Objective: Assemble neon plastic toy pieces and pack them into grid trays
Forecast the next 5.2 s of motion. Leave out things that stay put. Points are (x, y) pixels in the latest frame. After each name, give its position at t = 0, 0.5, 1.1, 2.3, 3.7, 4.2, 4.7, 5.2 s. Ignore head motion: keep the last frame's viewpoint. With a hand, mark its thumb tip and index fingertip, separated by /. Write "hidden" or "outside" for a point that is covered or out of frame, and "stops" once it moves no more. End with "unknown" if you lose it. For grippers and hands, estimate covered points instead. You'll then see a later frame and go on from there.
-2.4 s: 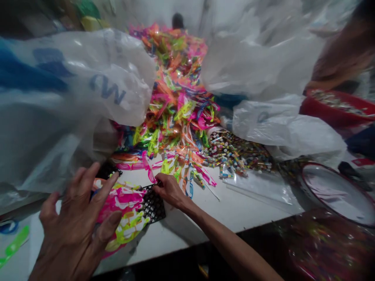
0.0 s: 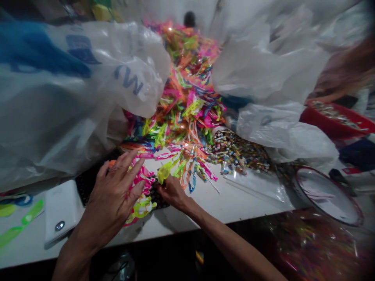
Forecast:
orange plastic toy piece: hidden (182, 183) (170, 162) hidden hidden hidden hidden hidden
left hand: (141, 183)/(147, 160) (140, 180)/(151, 167) (141, 178)/(150, 167) (141, 190)/(147, 170) (149, 194)/(149, 167) (142, 181)/(148, 157) (139, 180)/(148, 161) (136, 181)/(144, 158)
right hand: (162, 186)/(158, 177) (182, 168)/(173, 162) (175, 182)/(171, 177) (202, 156)/(196, 155) (194, 159)/(187, 156) (202, 169)/(201, 166) (200, 163)/(199, 162) (224, 157)/(221, 157)

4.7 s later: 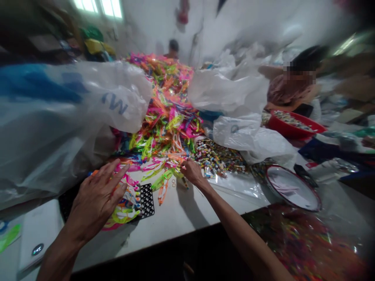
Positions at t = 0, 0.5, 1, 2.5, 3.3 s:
neon yellow plastic toy piece: hidden hidden hidden (170, 155) (148, 188)
right hand: (182, 170)/(182, 170) (202, 162)/(200, 163) (201, 148)/(200, 147) (178, 161)/(176, 162) (156, 189)/(154, 182)

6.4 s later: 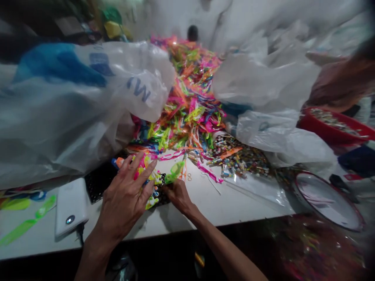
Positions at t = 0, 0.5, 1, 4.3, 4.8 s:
orange plastic toy piece: (184, 172) (184, 172) (190, 162) hidden hidden
left hand: (152, 182)/(155, 162) (155, 181)/(158, 162) (153, 181)/(159, 164) (152, 192)/(153, 193) (151, 183)/(159, 170)
right hand: (166, 187)/(163, 185) (180, 172)/(173, 165) (182, 179)/(180, 179) unknown

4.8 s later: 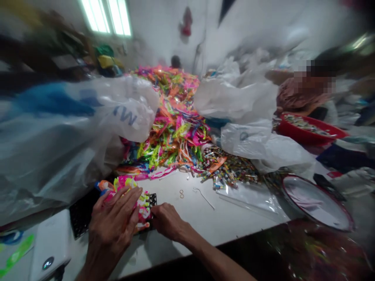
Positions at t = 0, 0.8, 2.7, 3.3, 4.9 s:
orange plastic toy piece: hidden hidden hidden (173, 180) (138, 189)
left hand: (136, 206)/(143, 191) (132, 209)/(141, 189) (133, 191)/(141, 175) (135, 189)/(141, 176) (132, 192)/(142, 171)
right hand: (153, 218)/(153, 220) (178, 167)/(172, 164) (164, 167)/(163, 167) (174, 208)/(171, 198) (152, 195)/(149, 196)

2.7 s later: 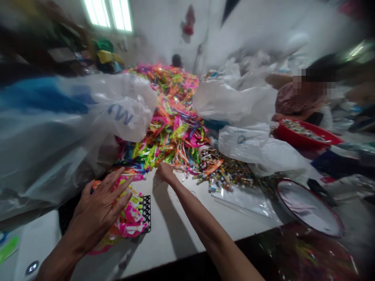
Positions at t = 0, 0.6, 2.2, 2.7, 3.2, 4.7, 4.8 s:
orange plastic toy piece: (213, 167) (213, 167) (213, 167) (213, 167) (178, 163) (164, 191) (164, 194)
orange plastic toy piece: hidden (169, 182) (133, 191) (136, 191) hidden hidden hidden
right hand: (161, 169)/(160, 168) (169, 212)/(166, 201) (147, 198)/(144, 198) (202, 174)/(206, 176) (175, 189)/(176, 187) (172, 187)/(169, 186) (174, 196)/(170, 192)

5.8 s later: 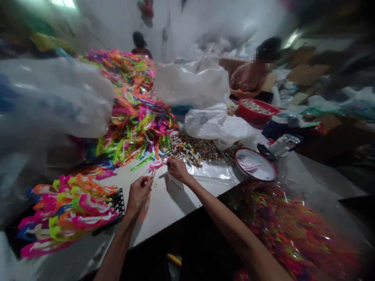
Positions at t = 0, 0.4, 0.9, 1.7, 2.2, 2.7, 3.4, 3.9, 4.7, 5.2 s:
orange plastic toy piece: (145, 207) (148, 225) (152, 227) (157, 215) (136, 186) stops
pink plastic toy piece: (157, 165) (157, 165) (157, 165) (157, 165) (157, 165) (163, 176) (174, 197) (170, 209) (156, 206) (125, 214)
small metallic toy cylinder: (166, 163) (166, 186) (170, 189) (170, 195) hidden hidden (153, 171) (153, 171) (153, 171) hidden
small metallic toy cylinder: hidden hidden hidden hidden hidden (183, 167) (188, 176) (181, 190) (169, 194) hidden
left hand: (153, 178)/(152, 179) (167, 195)/(167, 197) (170, 200)/(169, 207) (166, 203)/(165, 214) (163, 162)/(164, 162) unknown
right hand: (168, 169)/(166, 167) (166, 189)/(166, 180) (169, 193)/(170, 185) (166, 199)/(169, 195) (175, 168)/(174, 169) (182, 169)/(182, 170) (190, 176)/(187, 176) (184, 188)/(181, 188) (170, 193)/(168, 194) (154, 173)/(152, 174)

